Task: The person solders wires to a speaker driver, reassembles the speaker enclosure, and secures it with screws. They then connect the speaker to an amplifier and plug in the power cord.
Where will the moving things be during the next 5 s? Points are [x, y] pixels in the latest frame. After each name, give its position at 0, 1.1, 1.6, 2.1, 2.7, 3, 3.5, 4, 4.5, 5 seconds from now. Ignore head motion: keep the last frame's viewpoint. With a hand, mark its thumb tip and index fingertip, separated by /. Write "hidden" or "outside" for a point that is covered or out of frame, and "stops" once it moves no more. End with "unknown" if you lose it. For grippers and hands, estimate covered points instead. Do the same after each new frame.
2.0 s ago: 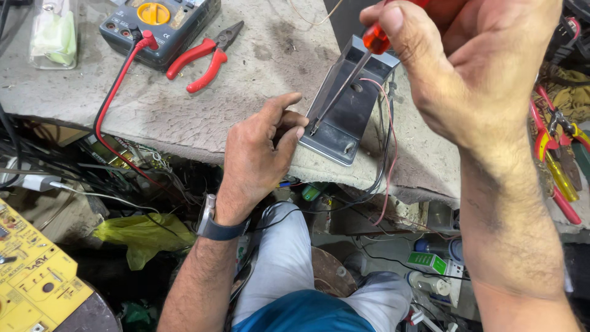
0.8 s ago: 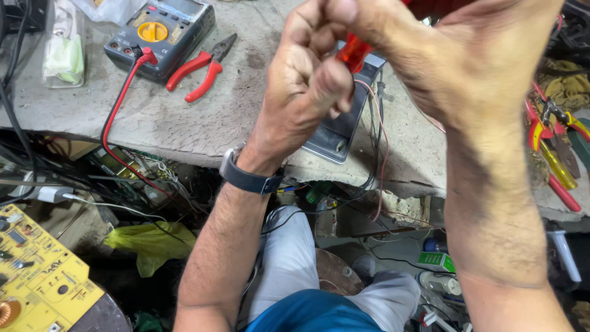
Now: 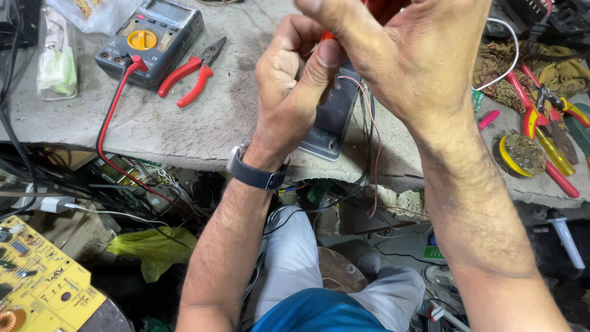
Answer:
red-handled screwdriver: [330, 39] [335, 44] [324, 54] [320, 54] outside [295, 18] [540, 151] [448, 107] [427, 98] [406, 81]
small black speaker with silver trim: [334, 113] [334, 113] [334, 113] [334, 113] [334, 113] [334, 109] [335, 104] [316, 139] [330, 119] [315, 117]
left hand: [303, 34]/[338, 47] [315, 38]/[343, 49] [286, 39]/[330, 48] [302, 52]/[326, 69] [292, 45]/[314, 53] [287, 53]/[295, 50] [343, 154]/[299, 85] [286, 179]/[284, 107] [314, 159]/[301, 96] [317, 161]/[285, 90]
right hand: outside/[348, 7] outside/[335, 7] outside/[328, 15] unknown

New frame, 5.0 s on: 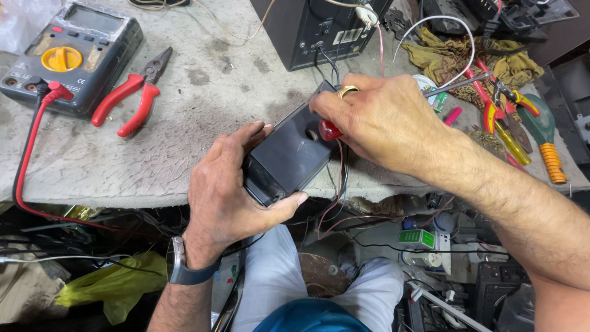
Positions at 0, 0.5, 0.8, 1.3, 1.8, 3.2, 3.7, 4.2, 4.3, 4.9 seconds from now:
red-handled screwdriver: [387, 105] [494, 81] [542, 64] [416, 68] [379, 58] [383, 74] [383, 71] [389, 77] [389, 77] [396, 82]
small black speaker with silver trim: [293, 149] [297, 148] [304, 156] [304, 153] [339, 183] stops
left hand: [301, 198]/[258, 124] [297, 200]/[255, 126] [296, 207]/[269, 136] [293, 201]/[271, 134] [311, 183]/[284, 109] [400, 113]/[389, 98] [373, 110]/[377, 108] [370, 113]/[364, 115] [365, 113]/[354, 117] [384, 125]/[377, 105]
right hand: [339, 127]/[328, 115] [449, 94]/[470, 41] outside/[571, 11] outside/[438, 17] [351, 109]/[347, 88] unknown

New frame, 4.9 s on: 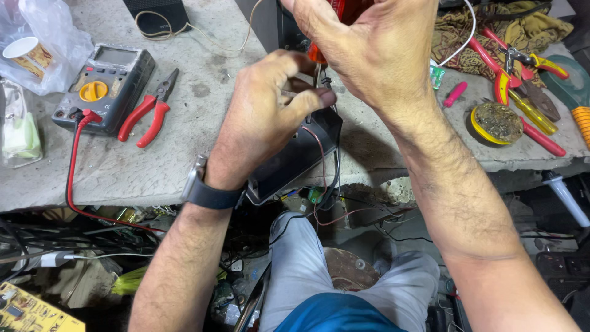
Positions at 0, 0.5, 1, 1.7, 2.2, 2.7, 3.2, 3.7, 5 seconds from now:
red-handled screwdriver: [318, 51] [317, 40] [321, 53] [319, 49] [312, 45] [310, 48] [426, 22] [448, 92] hidden
small black speaker with silver trim: [295, 152] [295, 152] [295, 152] [295, 152] [295, 152] [295, 152] [295, 152] [240, 144] [219, 66]
left hand: [325, 94]/[318, 76] [315, 75]/[326, 67] [322, 90]/[324, 66] [318, 87]/[320, 71] [307, 84]/[310, 75] [312, 89]/[306, 86] [310, 164]/[266, 88] [244, 180]/[174, 100] [232, 65]/[215, 43]
right hand: outside/[310, 2] outside/[310, 4] [291, 5]/[308, 6] [295, 14]/outside [295, 32]/[311, 19] [308, 17]/[315, 20] outside [429, 86]/[458, 86] outside/[354, 6]

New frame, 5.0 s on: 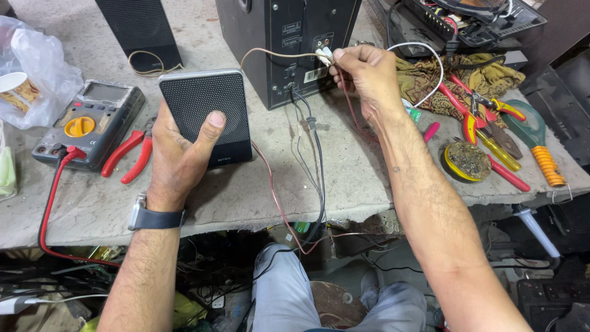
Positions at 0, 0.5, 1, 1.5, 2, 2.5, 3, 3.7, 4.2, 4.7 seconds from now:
small black speaker with silver trim: [208, 118] [212, 115] [212, 114] [213, 115] [216, 116] [216, 123] [216, 123] [216, 123] [182, 134] hidden
left hand: [221, 115]/[205, 92] [208, 106]/[205, 87] [177, 114]/[188, 92] [171, 115]/[183, 93] [176, 110]/[175, 82] [177, 120]/[143, 83] [180, 126]/[141, 87] [262, 137]/[196, 82] [203, 155]/[130, 93] unknown
right hand: [338, 53]/[337, 59] [329, 43]/[330, 61] [356, 32]/[340, 62] [367, 34]/[358, 56] [375, 33]/[365, 53] [381, 35]/[370, 54] [373, 44]/[362, 56] [370, 44]/[362, 59] [421, 51]/[410, 59] [368, 273]/[372, 264]

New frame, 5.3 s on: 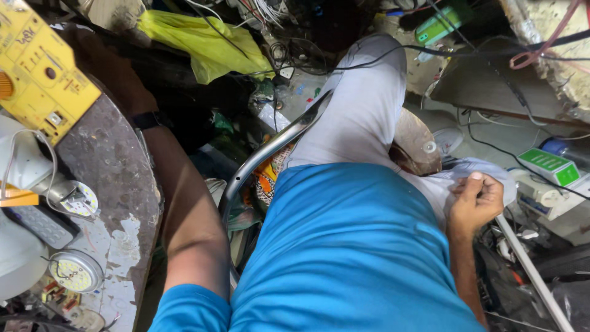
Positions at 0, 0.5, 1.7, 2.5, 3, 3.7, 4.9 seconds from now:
left hand: [62, 15]/[68, 12] outside [183, 45]/[180, 38] unknown
right hand: [480, 166]/[478, 169] [480, 169]/[476, 172] [463, 160]/[461, 161] unknown

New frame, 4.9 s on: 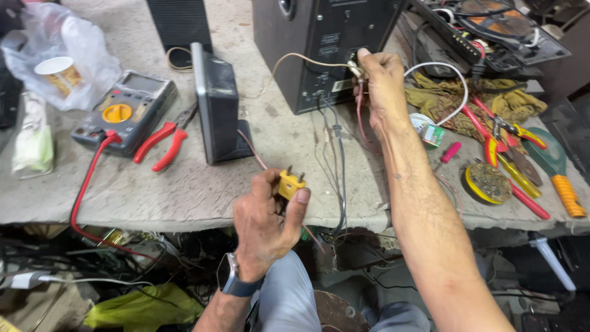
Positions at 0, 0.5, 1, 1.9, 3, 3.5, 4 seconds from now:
yellow two-pin plug: [290, 184] [278, 195] [203, 241] [299, 313] hidden hidden [195, 219]
speaker wires with white RCA plugs: [356, 69] [389, 81] [416, 173] [383, 215] outside [249, 20] [269, 104]
left hand: [305, 190]/[281, 174] [287, 204]/[268, 186] [266, 230]/[229, 186] [337, 309]/[317, 279] unknown
right hand: [362, 54]/[368, 64] [391, 73]/[395, 77] [482, 175]/[494, 189] [498, 276]/[492, 281] outside outside/[205, 14] [331, 117]/[308, 123]

